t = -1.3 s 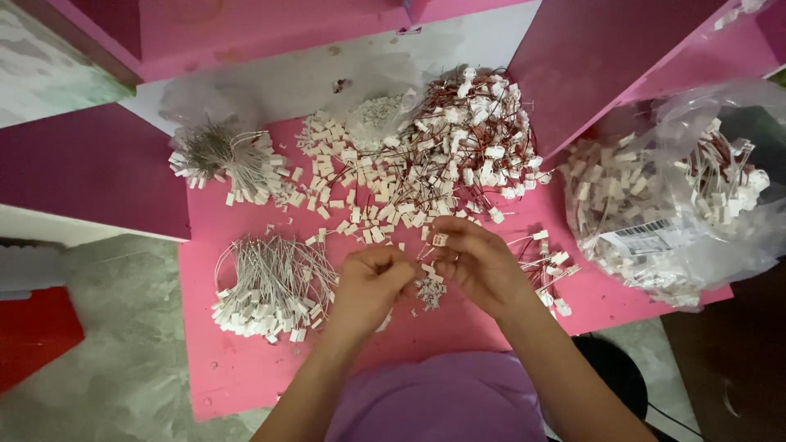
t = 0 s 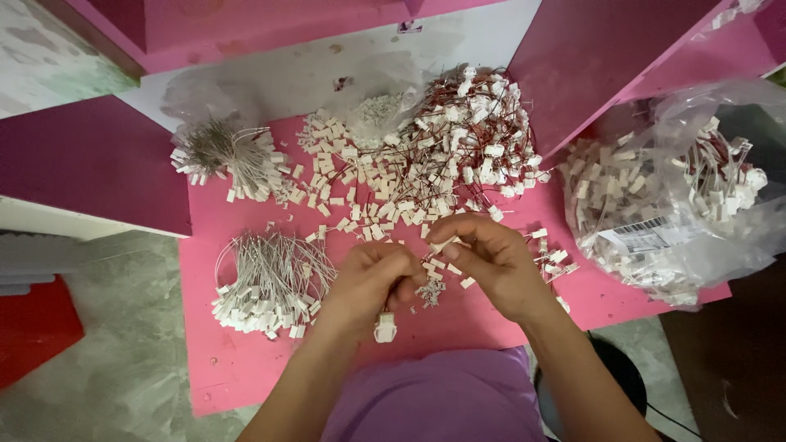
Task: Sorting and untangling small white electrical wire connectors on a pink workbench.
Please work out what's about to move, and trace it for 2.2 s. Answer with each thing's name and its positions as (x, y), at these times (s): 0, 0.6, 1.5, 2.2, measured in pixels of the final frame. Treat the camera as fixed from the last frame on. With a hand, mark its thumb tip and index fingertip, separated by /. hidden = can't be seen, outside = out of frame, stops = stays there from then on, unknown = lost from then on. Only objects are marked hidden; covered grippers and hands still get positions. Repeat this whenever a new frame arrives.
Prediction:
left hand: (410, 263)/(416, 277) (414, 262)/(422, 280) (411, 260)/(415, 255) (400, 252)/(404, 252)
right hand: (448, 251)/(438, 240) (442, 255)/(431, 245) (447, 238)/(432, 230) (451, 233)/(437, 234)

